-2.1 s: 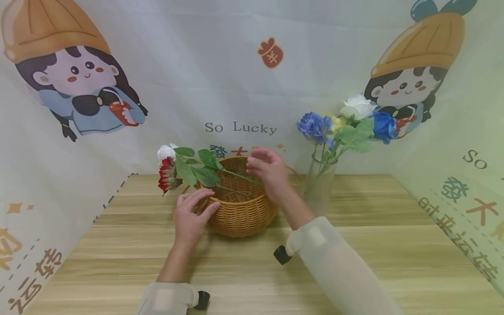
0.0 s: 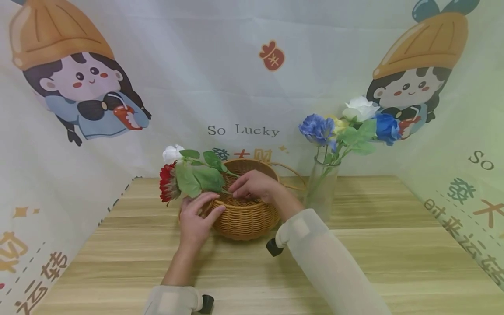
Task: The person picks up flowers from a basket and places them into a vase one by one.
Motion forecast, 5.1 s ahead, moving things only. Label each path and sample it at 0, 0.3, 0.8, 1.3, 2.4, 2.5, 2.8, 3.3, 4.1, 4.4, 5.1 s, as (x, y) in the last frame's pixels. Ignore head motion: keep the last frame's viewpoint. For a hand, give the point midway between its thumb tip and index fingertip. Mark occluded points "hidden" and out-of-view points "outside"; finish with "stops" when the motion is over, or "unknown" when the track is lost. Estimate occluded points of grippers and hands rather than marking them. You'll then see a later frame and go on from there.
red flower with leafy stem: (189, 182) (191, 181) (200, 165) (216, 144) (248, 120) (250, 119) (256, 113) (288, 98) (350, 83) (377, 76) (352, 92)
right hand: (227, 191) (228, 189) (231, 181) (234, 172) (248, 161) (249, 160) (253, 156) (270, 143) (314, 129) (334, 118) (325, 133)

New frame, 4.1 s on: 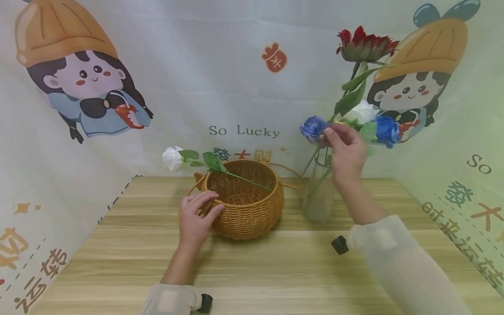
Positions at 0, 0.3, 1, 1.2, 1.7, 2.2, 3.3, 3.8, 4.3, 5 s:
red flower with leafy stem: (351, 86) (378, 79) (353, 94) (338, 101) (317, 112) (316, 116) (310, 127) (311, 132) stops
right hand: (315, 130) (335, 120) (326, 134) (319, 140) (310, 149) (311, 152) (309, 155) (308, 160) (294, 170) (265, 165)

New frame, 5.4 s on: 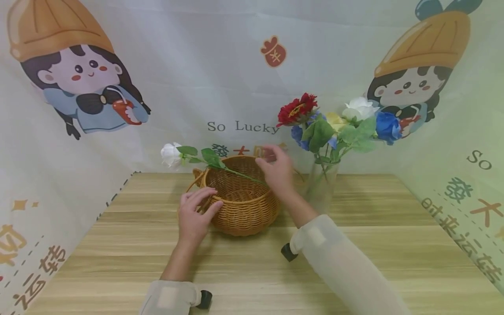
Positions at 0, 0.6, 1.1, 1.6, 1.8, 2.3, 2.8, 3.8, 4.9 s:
white rose with leafy stem: (209, 160) (209, 160) (209, 160) (211, 160) (211, 159) (213, 161) (210, 158) (241, 124) (267, 97)
right hand: (252, 153) (241, 155) (238, 160) (234, 167) (233, 169) (230, 177) (229, 175) (241, 158) (253, 142)

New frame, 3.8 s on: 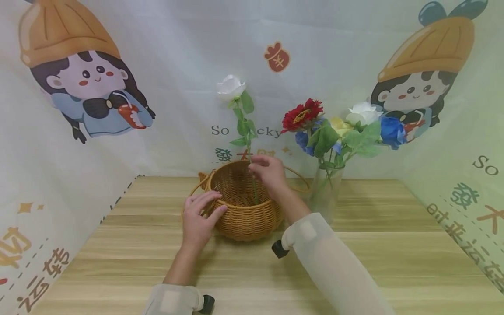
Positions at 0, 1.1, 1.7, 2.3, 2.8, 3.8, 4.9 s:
white rose with leafy stem: (245, 128) (271, 102) (314, 95) (372, 89) (372, 88) (352, 109) (356, 130)
right hand: (244, 162) (257, 146) (295, 146) (336, 128) (342, 123) (332, 141) (329, 156)

